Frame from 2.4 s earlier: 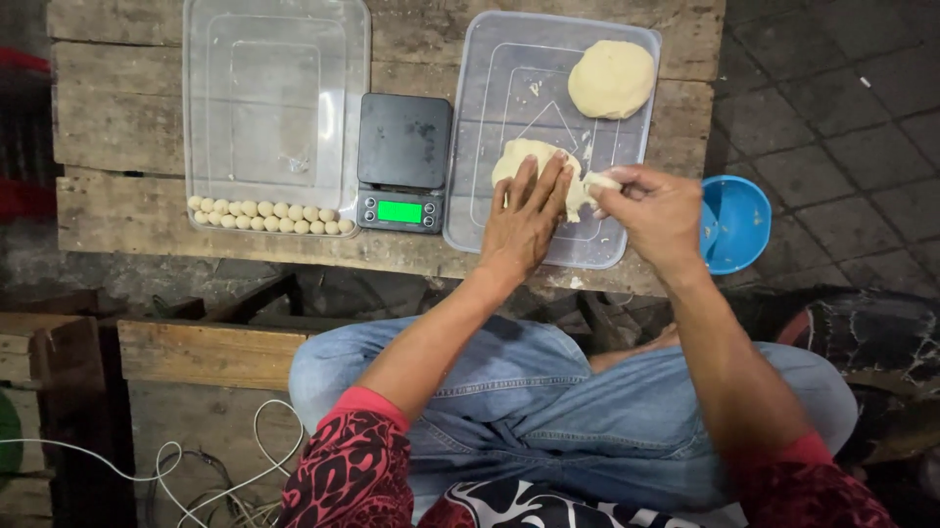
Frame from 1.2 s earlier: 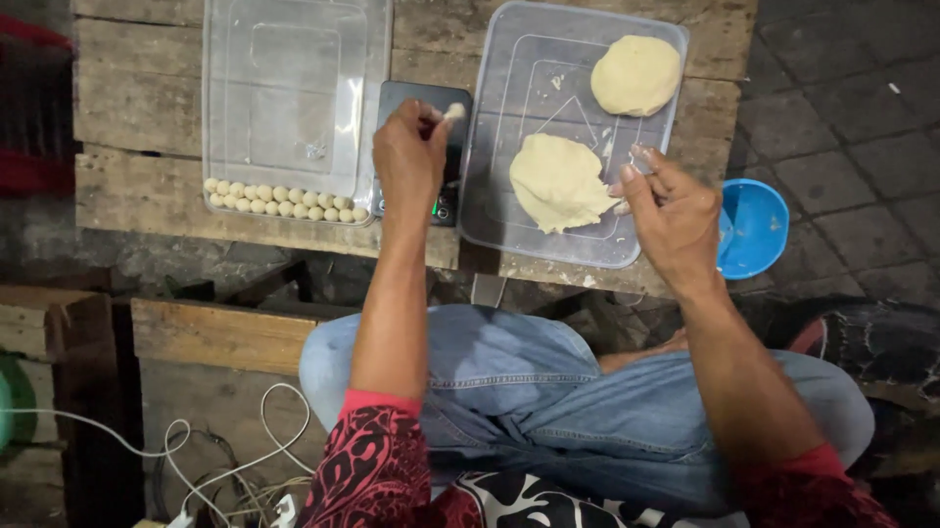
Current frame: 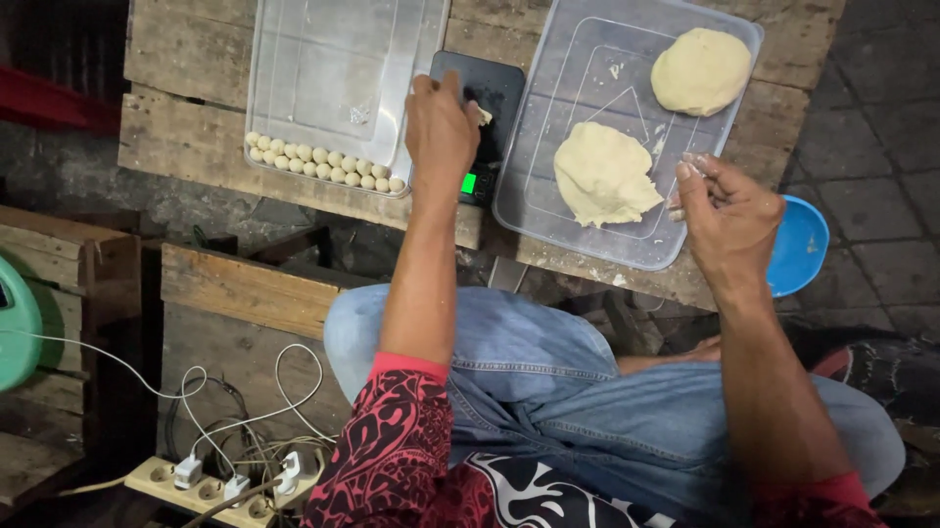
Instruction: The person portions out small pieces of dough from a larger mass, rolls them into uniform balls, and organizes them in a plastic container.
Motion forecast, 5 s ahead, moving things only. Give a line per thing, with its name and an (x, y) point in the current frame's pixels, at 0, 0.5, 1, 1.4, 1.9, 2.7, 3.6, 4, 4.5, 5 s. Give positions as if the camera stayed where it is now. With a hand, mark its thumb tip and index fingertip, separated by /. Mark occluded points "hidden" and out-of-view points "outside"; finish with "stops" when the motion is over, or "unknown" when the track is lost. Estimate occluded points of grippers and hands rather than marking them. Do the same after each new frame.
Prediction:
small dough piece rolled into a ball: (480, 114) (552, 139) (642, 170) (611, 168) (644, 181) hidden hidden hidden hidden hidden
left hand: (467, 109)/(455, 77) (501, 120)/(497, 122) (632, 169)/(632, 160) (647, 183)/(649, 169) (634, 171)/(655, 160) (669, 231)/(681, 194) (673, 249)/(682, 257) (661, 223)/(678, 245) (649, 202)/(682, 186) (642, 184)/(668, 191)
right hand: (684, 177)/(693, 162) (668, 185)/(676, 165) (643, 195)/(659, 161) (660, 195)/(663, 171) (664, 188)/(673, 176) (673, 261)/(703, 183) (659, 250)/(696, 167) (677, 242)/(721, 160) (620, 274)/(640, 197) (626, 226)/(680, 158)

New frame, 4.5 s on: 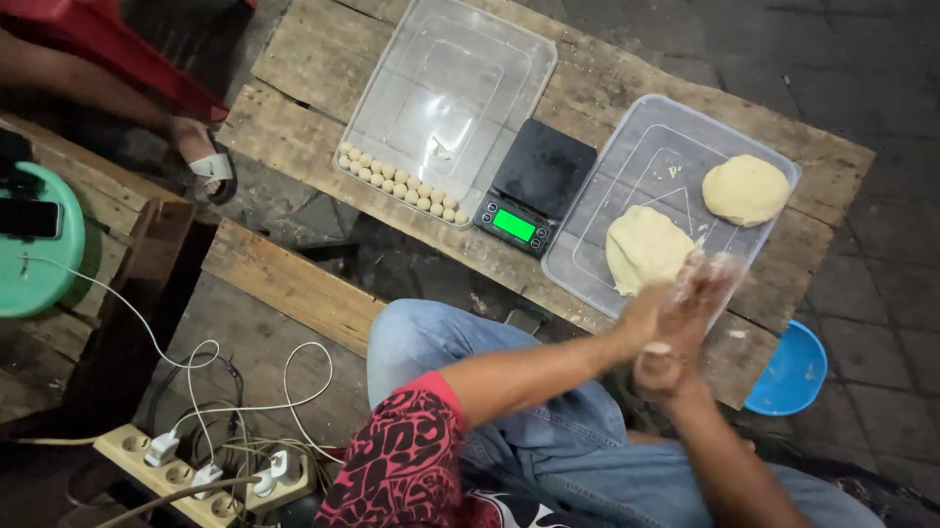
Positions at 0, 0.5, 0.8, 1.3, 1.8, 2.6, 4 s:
small dough piece rolled into a ball: hidden hidden hidden (589, 194) (537, 198) (477, 201) (466, 201)
left hand: (692, 285)/(721, 280) (689, 268)/(707, 282) (691, 260)/(719, 279) (590, 212)/(601, 194) (465, 213)/(476, 204) (457, 202)/(481, 182) (555, 310)/(557, 301)
right hand: (666, 335)/(700, 271) (670, 300)/(731, 252) (686, 292)/(739, 238) (746, 264)/(806, 221) (741, 263)/(770, 228) (735, 266)/(759, 232) (734, 259)/(738, 246)

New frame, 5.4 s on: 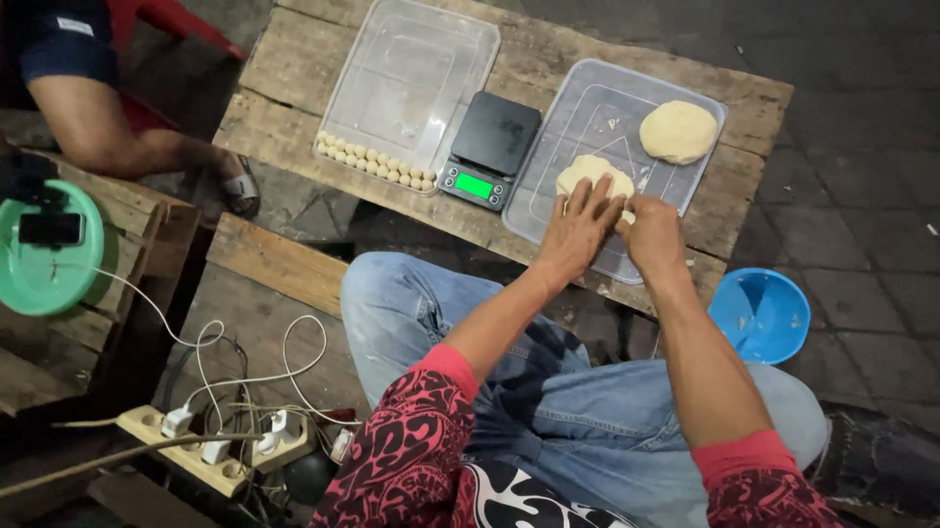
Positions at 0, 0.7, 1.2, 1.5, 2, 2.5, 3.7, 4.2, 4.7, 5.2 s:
small dough piece rolled into a ball: (627, 217) (621, 234) (630, 191) (594, 194) (581, 191) (531, 164) (504, 134) (569, 147) (625, 182) hidden
left hand: (602, 229)/(621, 199) (596, 229)/(619, 199) (603, 223)/(589, 163) (602, 206)/(588, 174) (579, 197)/(577, 190) (541, 170)/(536, 165) (515, 149)/(497, 125) (565, 152)/(564, 150) (623, 170)/(616, 169) (650, 221)/(668, 222)
right hand: (620, 228)/(627, 211) (626, 240)/(633, 231) (641, 196)/(641, 186) (622, 192)/(601, 183) (592, 229)/(595, 194) (614, 204)/(611, 182) (642, 193)/(638, 183) (628, 186)/(642, 161) (630, 199)/(638, 192) (631, 212)/(645, 153)

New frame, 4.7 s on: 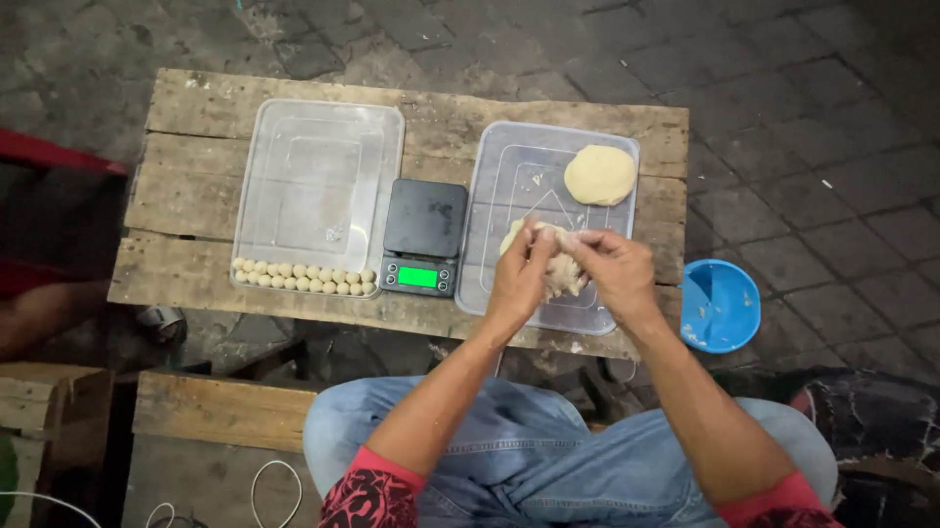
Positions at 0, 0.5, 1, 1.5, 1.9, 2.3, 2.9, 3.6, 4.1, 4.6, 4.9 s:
small dough piece rolled into a ball: (555, 235) hidden hidden hidden hidden hidden hidden hidden hidden (405, 211) (246, 241)
left hand: (551, 231)/(543, 221) (591, 269)/(608, 262) (589, 288)/(607, 280) (591, 295)/(611, 286) (589, 299)/(611, 304) (571, 262)/(602, 250) (597, 299)/(608, 309) (589, 275)/(606, 279) (573, 289)/(583, 248) (429, 218)/(420, 202) (255, 245)/(251, 227)
right hand: (564, 249)/(570, 238) (574, 288)/(569, 218) (582, 306)/(582, 220) (595, 301)/(598, 234) (605, 301)/(622, 231) (572, 320)/(593, 245) (605, 284)/(619, 225) (582, 298)/(599, 221) (574, 300)/(602, 254) (594, 232)/(597, 173) (598, 217)/(598, 167)

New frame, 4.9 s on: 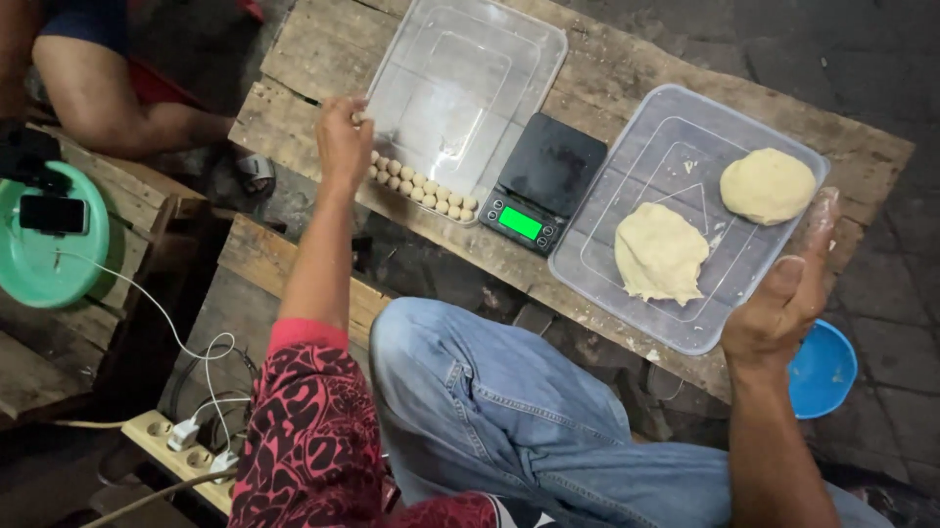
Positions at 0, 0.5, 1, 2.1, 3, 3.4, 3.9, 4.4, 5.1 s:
small dough piece rolled into a ball: (360, 117) (366, 130) hidden (377, 155) stops
small ragged dough piece: hidden hidden hidden hidden (693, 314) (692, 319) (693, 318) (702, 324) (732, 298)
left hand: (365, 123)/(368, 103) (357, 135)/(364, 118) (428, 138)/(414, 122) (670, 274)/(686, 255) (658, 314)/(697, 283) (652, 310)/(695, 292) (659, 313)/(693, 291) (663, 311)/(696, 287) (712, 332)/(715, 264)
right hand: (794, 260)/(825, 198) (770, 247)/(792, 194) (740, 242)/(763, 205) (755, 297)/(768, 283) (669, 328)/(696, 315) (670, 323)/(689, 311) (682, 332)/(691, 316) (706, 338)/(716, 325) (748, 311)/(748, 291)

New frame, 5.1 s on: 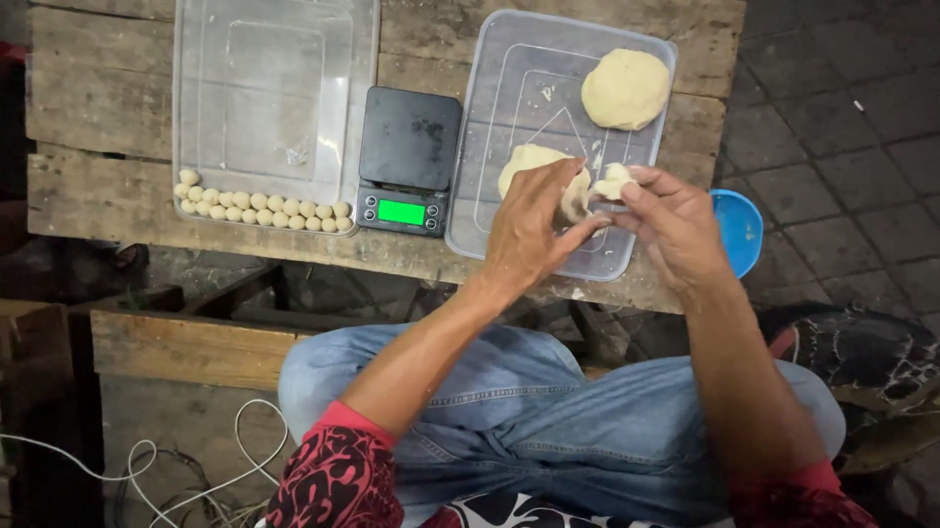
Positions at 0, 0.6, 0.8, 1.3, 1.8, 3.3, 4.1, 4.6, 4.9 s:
small ragged dough piece: (613, 182) (573, 178) (567, 172) (564, 180) (565, 175) (413, 136) (413, 136) (413, 136) hidden
tiny pinch of dough: hidden hidden hidden hidden hidden (593, 204) (579, 174) (509, 139) (416, 129)
left hand: (607, 223)/(584, 155) (578, 187)/(574, 167) (566, 185)/(563, 165) (579, 187)/(574, 174) (578, 192)/(567, 163) (556, 207)/(567, 179) (594, 199)/(573, 163) (502, 149)/(501, 142) (419, 140)/(414, 135)
right hand: (632, 189)/(627, 168) (653, 192)/(586, 182) (664, 188)/(590, 180) (663, 191)/(581, 187) (680, 191)/(621, 147) (592, 222)/(598, 203) (651, 178)/(602, 169) (617, 187)/(620, 140) (603, 190)/(596, 159)

